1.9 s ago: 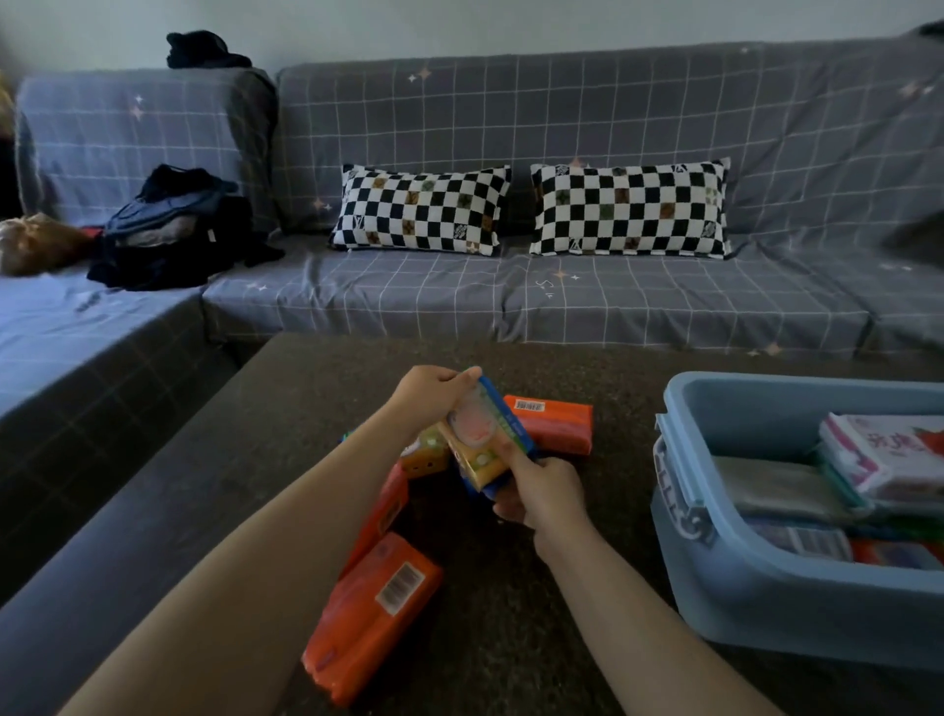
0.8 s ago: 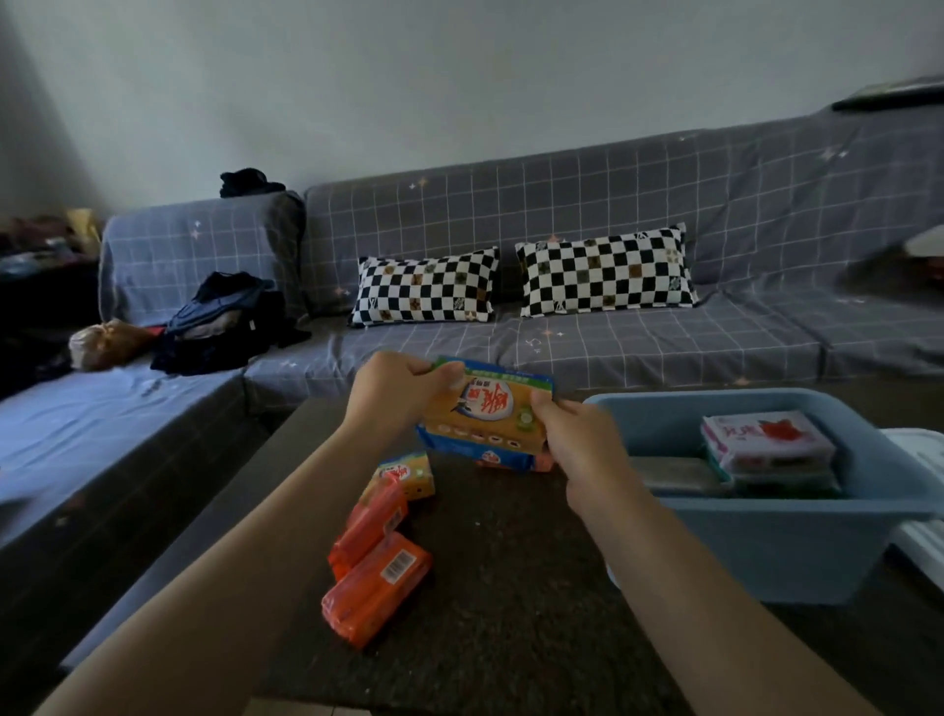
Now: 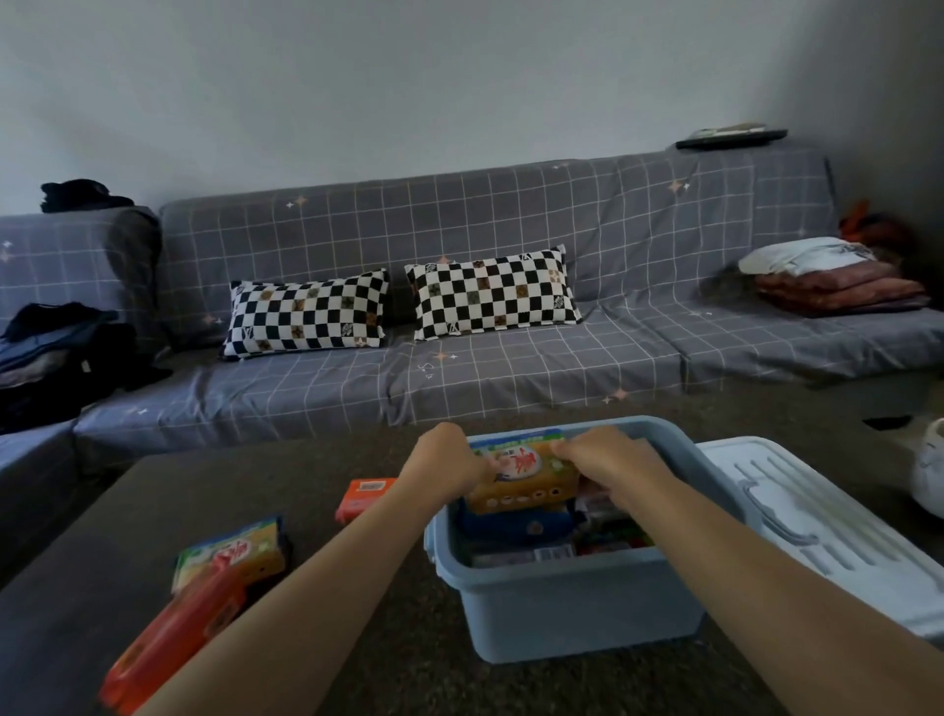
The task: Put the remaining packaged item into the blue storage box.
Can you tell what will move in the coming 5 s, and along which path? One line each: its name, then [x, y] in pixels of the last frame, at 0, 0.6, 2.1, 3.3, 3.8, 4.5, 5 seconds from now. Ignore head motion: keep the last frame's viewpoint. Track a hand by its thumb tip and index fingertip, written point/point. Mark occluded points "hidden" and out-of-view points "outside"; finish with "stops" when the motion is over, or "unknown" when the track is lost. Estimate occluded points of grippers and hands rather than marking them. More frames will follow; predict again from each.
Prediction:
orange soap pack: [174, 632] [174, 632] [174, 632] [144, 642] [175, 691] [215, 665] [415, 469]
orange soap pack: outside outside outside outside outside outside [418, 528]
left hand: [495, 456]/[475, 470] [506, 463]/[482, 477] [371, 476]/[387, 461] [93, 636]/[103, 612] [110, 693]/[121, 685] [154, 688]/[148, 677] [356, 475]/[359, 461]
right hand: [548, 439]/[563, 451] [539, 454]/[554, 468] [417, 475]/[418, 458] [204, 584]/[230, 554] [189, 642]/[216, 609] [257, 630]/[276, 609] [458, 446]/[471, 426]

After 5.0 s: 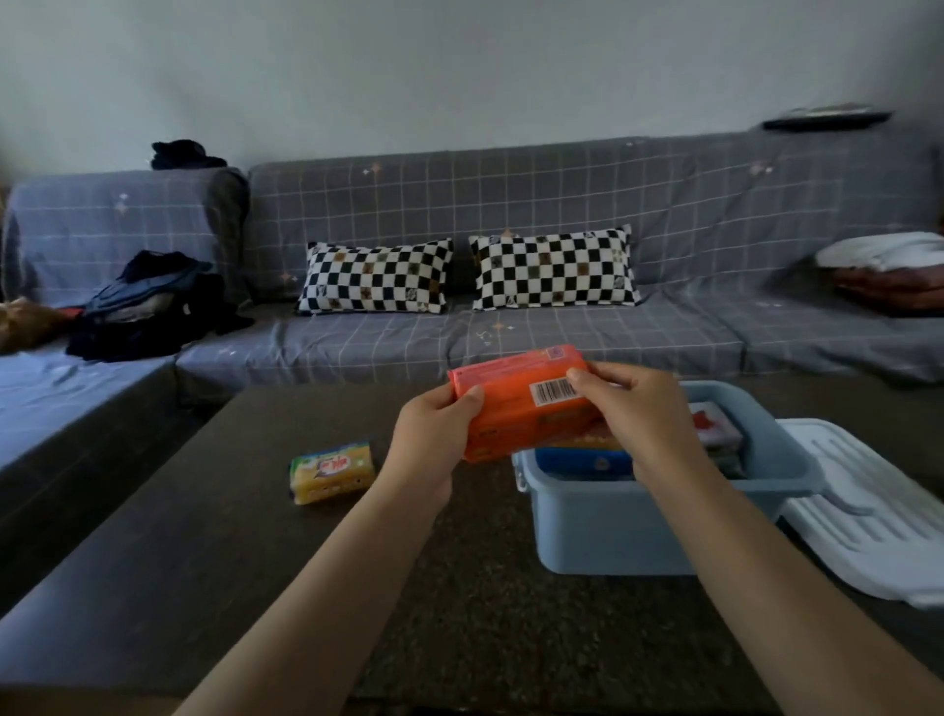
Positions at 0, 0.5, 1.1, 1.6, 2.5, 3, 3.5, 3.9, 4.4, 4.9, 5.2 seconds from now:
orange soap pack: [522, 390] [619, 452] [609, 464] [605, 462] [588, 461] stops
orange soap pack: [456, 437] [456, 437] [456, 437] [456, 437] [457, 432] [459, 439] [343, 445] [338, 456] [343, 432] [533, 386] [670, 407]
yellow soap pack: [332, 472] [332, 472] [332, 472] [332, 472] [332, 472] [332, 472] [332, 472] [339, 478] [341, 461] [538, 432] [692, 452]
left hand: [478, 387]/[471, 382] [592, 433]/[581, 426] [594, 437]/[573, 432] [594, 435]/[582, 437] [421, 414]/[420, 408] [429, 423]/[418, 413] [302, 439]/[288, 428] [298, 451]/[281, 453] [294, 423]/[293, 419] [503, 371]/[519, 386] [654, 387]/[663, 403]
right hand: [566, 370]/[571, 360] [639, 442]/[647, 438] [617, 445]/[627, 446] [627, 428]/[643, 449] [471, 427]/[481, 419] [470, 435]/[485, 432] [366, 440]/[378, 427] [358, 429]/[373, 429] [367, 411]/[372, 419] [585, 368]/[578, 385] [732, 388]/[729, 408]

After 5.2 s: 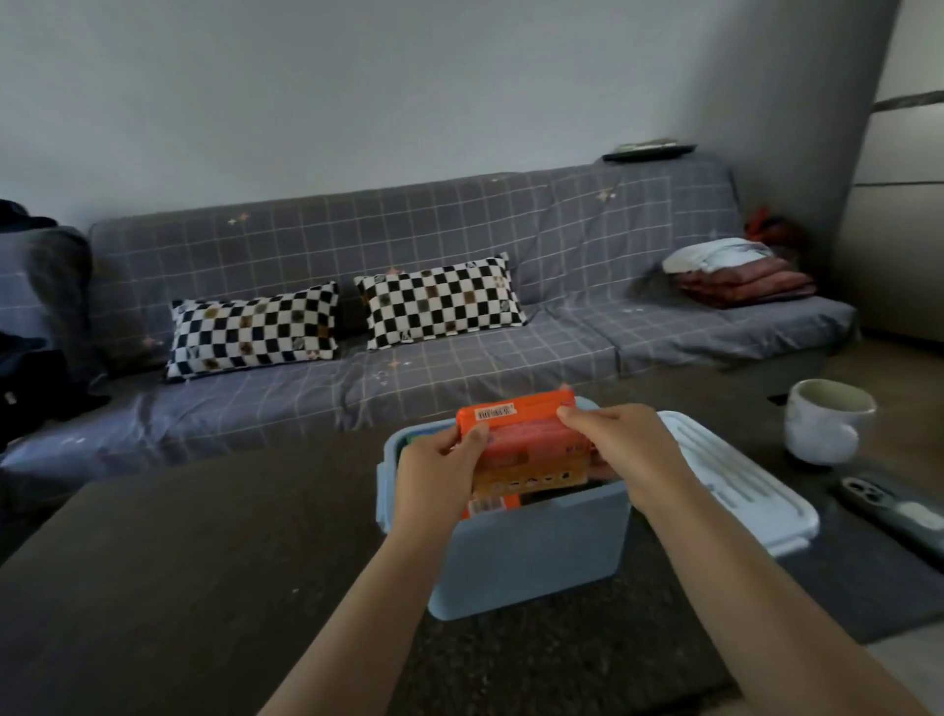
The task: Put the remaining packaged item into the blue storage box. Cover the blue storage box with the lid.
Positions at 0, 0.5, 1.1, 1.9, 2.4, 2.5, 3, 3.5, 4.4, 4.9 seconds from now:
orange soap pack: [521, 431] [555, 459] [559, 478] [545, 478] [545, 478] [545, 478] [545, 478] [545, 478] [545, 478] hidden
white lid with handle: [733, 480] [733, 480] [733, 480] [733, 480] [733, 480] [733, 480] [721, 470] [726, 409] [489, 407] [507, 444]
left hand: [487, 421]/[500, 434] [537, 449]/[523, 474] [536, 468]/[504, 484] [604, 426]/[612, 427] [715, 514]/[707, 496] [711, 518]/[691, 494] [715, 513]/[669, 477] [700, 459]/[643, 402] [416, 408]/[372, 402] [388, 443]/[389, 471]
right hand: [555, 409]/[559, 427] [579, 427]/[601, 433] [576, 460]/[605, 446] [683, 439]/[674, 443] [797, 524]/[795, 515] [790, 521]/[797, 511] [787, 517]/[830, 513] [790, 481]/[839, 474] [612, 410]/[601, 390] [600, 394]/[609, 379]

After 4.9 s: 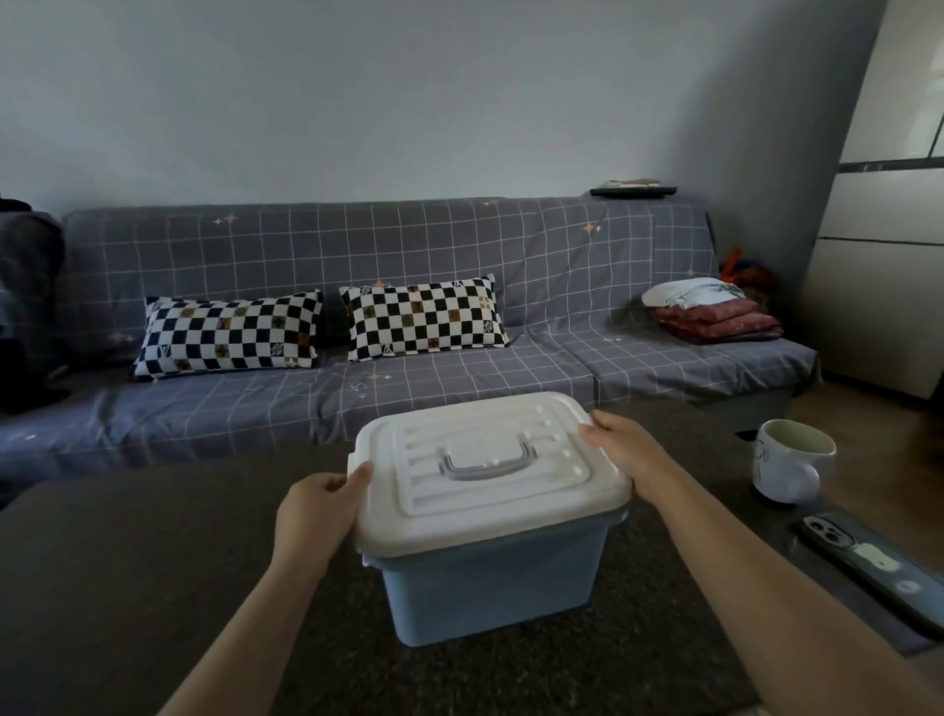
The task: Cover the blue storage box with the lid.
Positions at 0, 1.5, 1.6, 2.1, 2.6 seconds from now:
white lid with handle: [487, 468] [487, 488] [479, 490] [376, 481] [374, 480]
blue storage box: [494, 558] [491, 568] [481, 567] [377, 557] [375, 558]
left hand: [366, 461]/[366, 490] [373, 489]/[361, 497] [363, 491]/[356, 499] [261, 482]/[260, 497] [254, 483]/[262, 494]
right hand: [579, 423]/[589, 408] [577, 448]/[593, 456] [572, 450]/[588, 458] [483, 445]/[502, 441] [475, 441]/[487, 440]

